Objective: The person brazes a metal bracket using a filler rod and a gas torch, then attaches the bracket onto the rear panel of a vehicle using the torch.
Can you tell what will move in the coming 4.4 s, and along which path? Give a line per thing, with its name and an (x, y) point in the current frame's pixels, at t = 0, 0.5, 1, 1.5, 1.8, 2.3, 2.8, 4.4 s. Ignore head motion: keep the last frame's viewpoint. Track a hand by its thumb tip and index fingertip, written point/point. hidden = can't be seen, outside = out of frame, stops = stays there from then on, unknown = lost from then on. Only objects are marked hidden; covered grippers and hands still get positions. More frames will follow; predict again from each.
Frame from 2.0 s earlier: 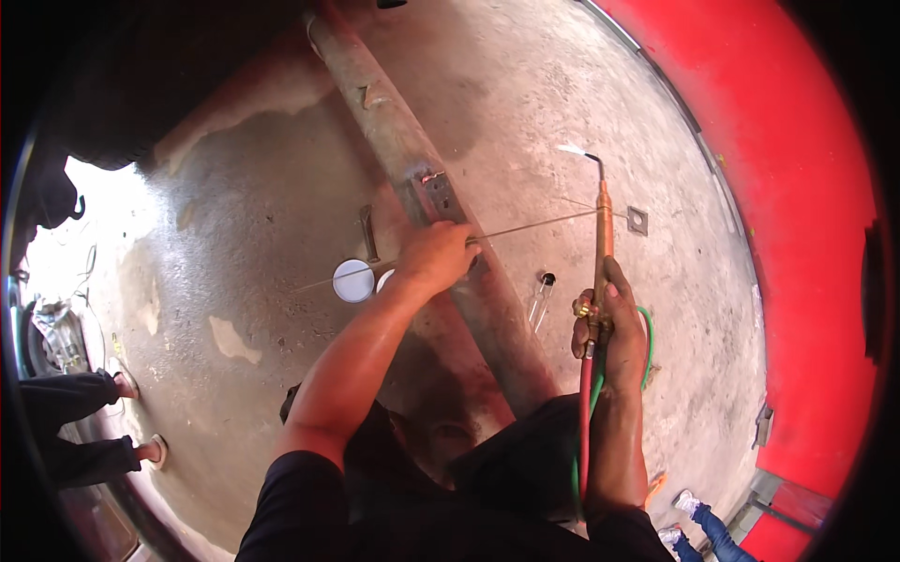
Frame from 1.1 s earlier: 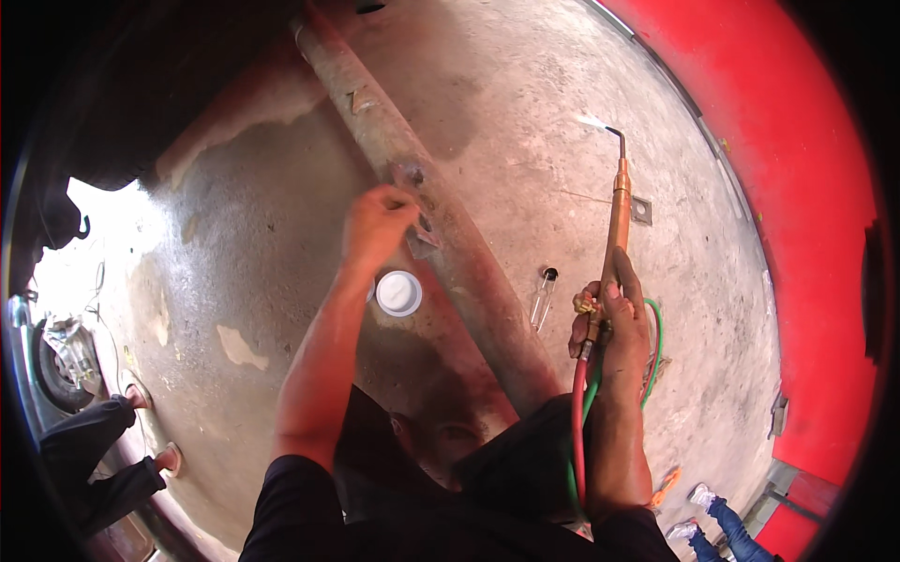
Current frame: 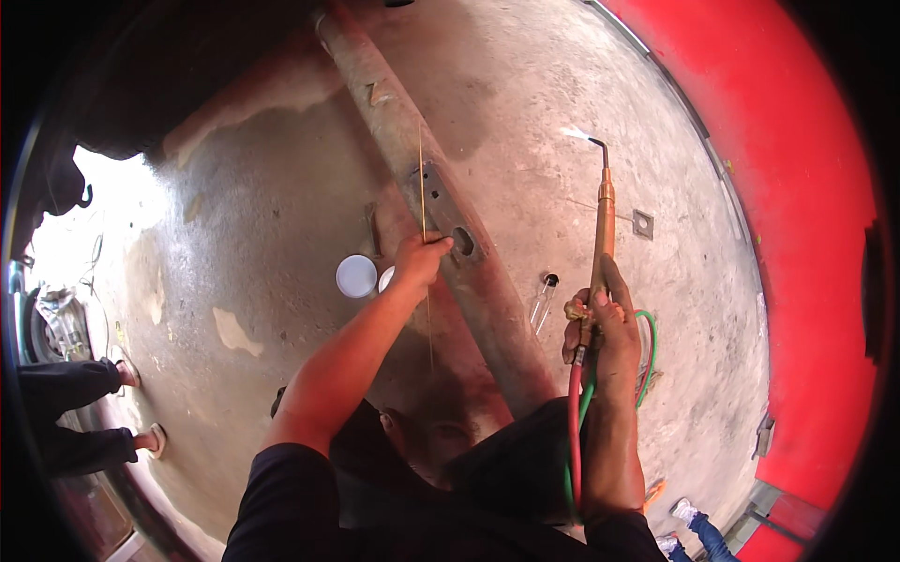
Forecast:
brass gas torch: (603, 246) (594, 247) (581, 245) (520, 252) (499, 261) (490, 267) (495, 267) (503, 267)
long thin filler rod: (425, 246) (434, 247) (434, 250) (316, 202) (297, 208) (348, 226) (210, 154) (249, 137)
left hand: (451, 240)/(448, 244) (465, 239)/(450, 241) (468, 240)/(453, 242) (317, 165)/(332, 204) (311, 175)/(320, 225) (368, 198)/(354, 239) (187, 130)/(243, 143) (241, 108)/(284, 131)
right hand: (597, 291)/(603, 261) (588, 294)/(594, 262) (582, 296)/(584, 263) (526, 340)/(529, 285) (512, 352)/(516, 296) (499, 342)/(499, 291) (501, 338)/(504, 291) (508, 338)/(511, 294)

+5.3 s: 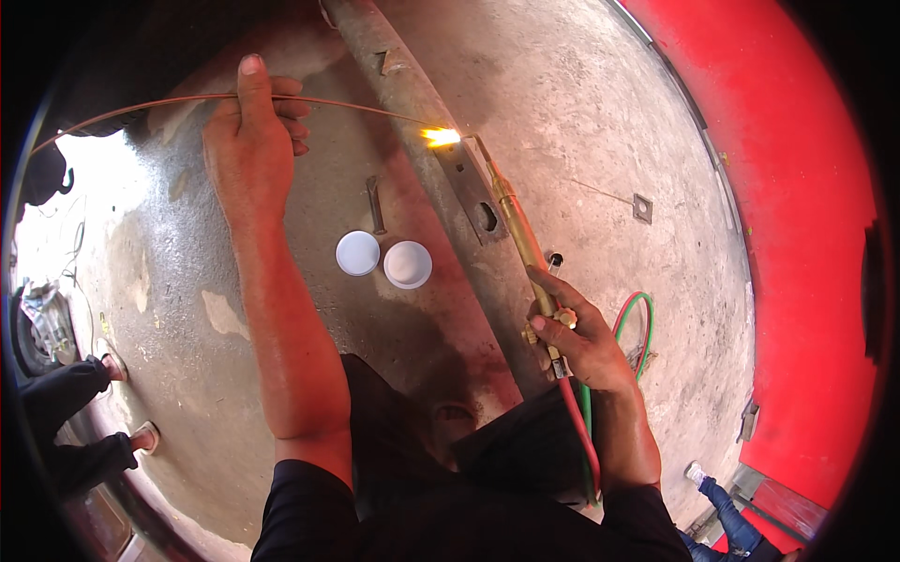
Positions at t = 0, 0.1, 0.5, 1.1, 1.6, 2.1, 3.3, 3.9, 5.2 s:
left hand: (252, 58)/(297, 90) (252, 58)/(297, 90) (260, 57)/(303, 90) (260, 56)/(304, 90) (263, 54)/(305, 88) (259, 55)/(304, 90) (264, 52)/(307, 89) (264, 55)/(304, 90) (271, 57)/(309, 93)

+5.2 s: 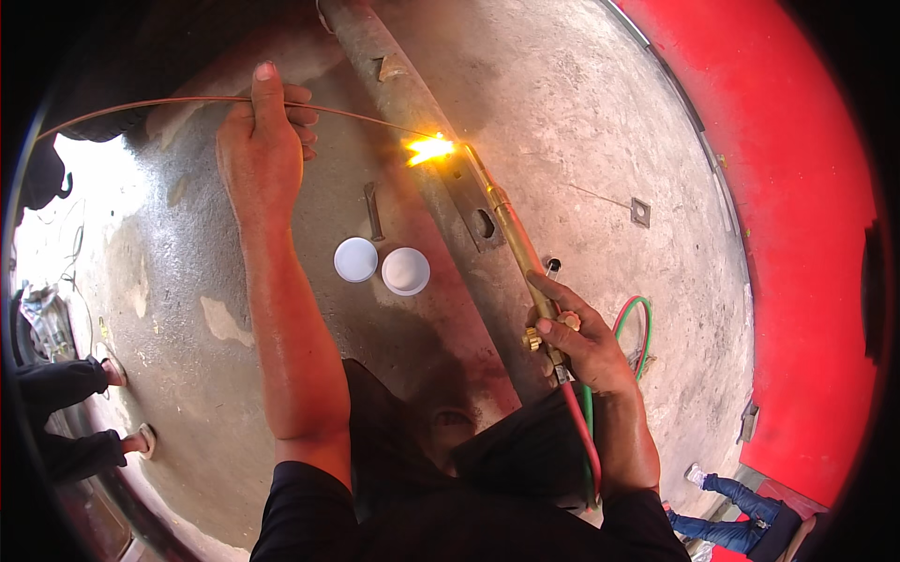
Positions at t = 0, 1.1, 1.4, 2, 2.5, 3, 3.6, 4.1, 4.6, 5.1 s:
brass gas torch: (526, 254) (527, 253) (529, 252) (527, 251) (550, 234) (544, 239) (521, 251) stops
long thin filler rod: (267, 101) (271, 99) (271, 99) (271, 100) (348, 151) (380, 184) (250, 108) (265, 103) stops
left hand: (267, 66)/(305, 101) (271, 65)/(308, 100) (272, 65)/(308, 100) (265, 65)/(303, 102) (372, 135)/(356, 168) (394, 179)/(381, 198) (253, 75)/(278, 107) (273, 70)/(298, 101) (268, 72)/(293, 103) (265, 70)/(290, 101)
right hand: (537, 322)/(533, 280) (543, 321)/(534, 280) (545, 319)/(536, 278) (547, 315)/(539, 274) (605, 304)/(569, 258) (598, 308)/(562, 263) (548, 315)/(534, 274) (545, 315)/(535, 276) (542, 313)/(535, 273) (540, 318)/(529, 279)

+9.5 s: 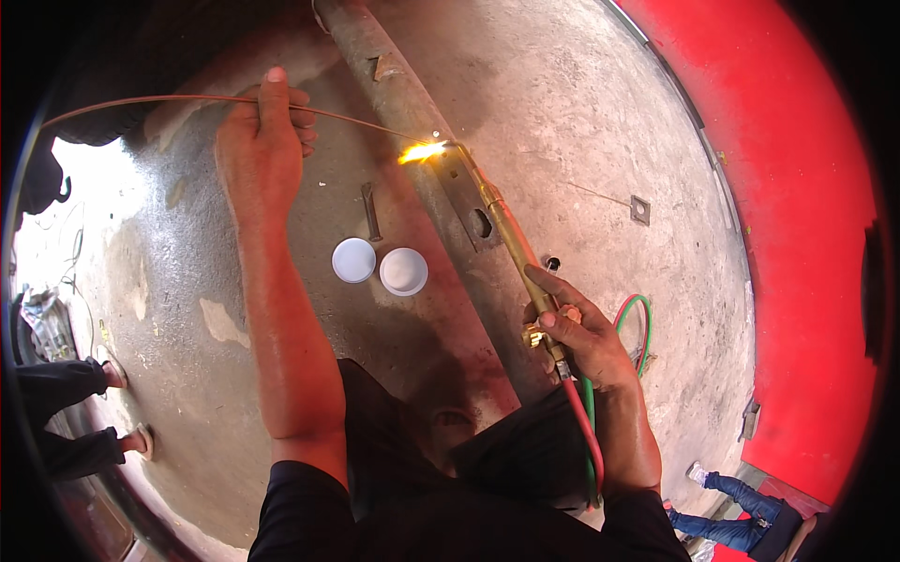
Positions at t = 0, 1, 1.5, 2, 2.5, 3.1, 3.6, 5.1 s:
long thin filler rod: (271, 103) (332, 159) (267, 108) (275, 104) stops
left hand: (277, 71)/(301, 101) (352, 144)/(336, 170) (276, 77)/(298, 107) (287, 72)/(307, 102) (287, 72)/(305, 102) unknown
right hand: (540, 316)/(533, 274) (564, 310)/(545, 267) (538, 318)/(532, 274) stops

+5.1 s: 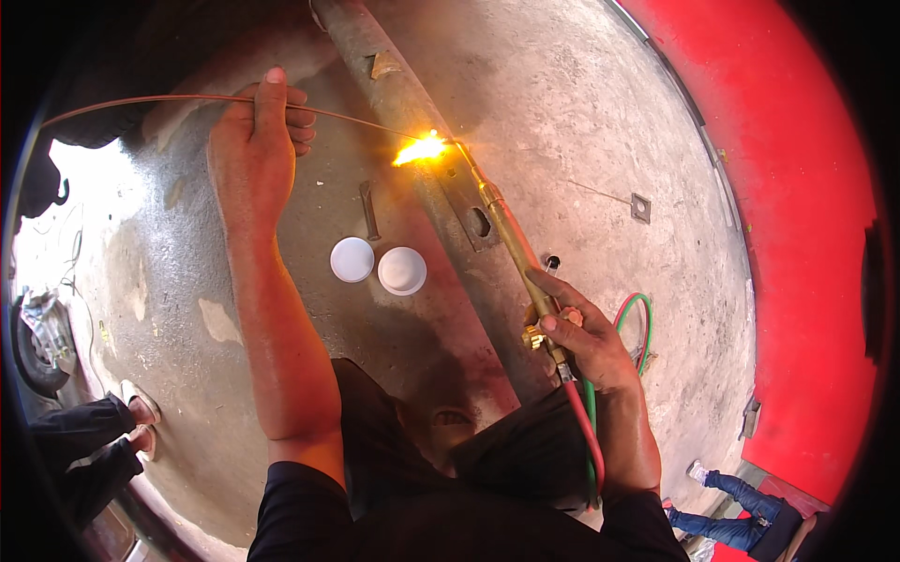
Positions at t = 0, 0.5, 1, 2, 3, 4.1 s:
brass gas torch: (517, 253) (516, 254) (515, 254) (542, 235) (510, 254) (510, 252)
long thin filler rod: (269, 103) (273, 102) (276, 102) (351, 155) (255, 113) (276, 102)
left hand: (277, 71)/(298, 101) (283, 71)/(303, 102) (287, 70)/(306, 102) (367, 135)/(352, 169) (264, 83)/(281, 111) (290, 75)/(306, 103)
right hand: (540, 320)/(532, 276) (541, 322)/(531, 279) (539, 319)/(530, 277) (588, 307)/(557, 260) (535, 320)/(526, 274) (533, 318)/(526, 274)

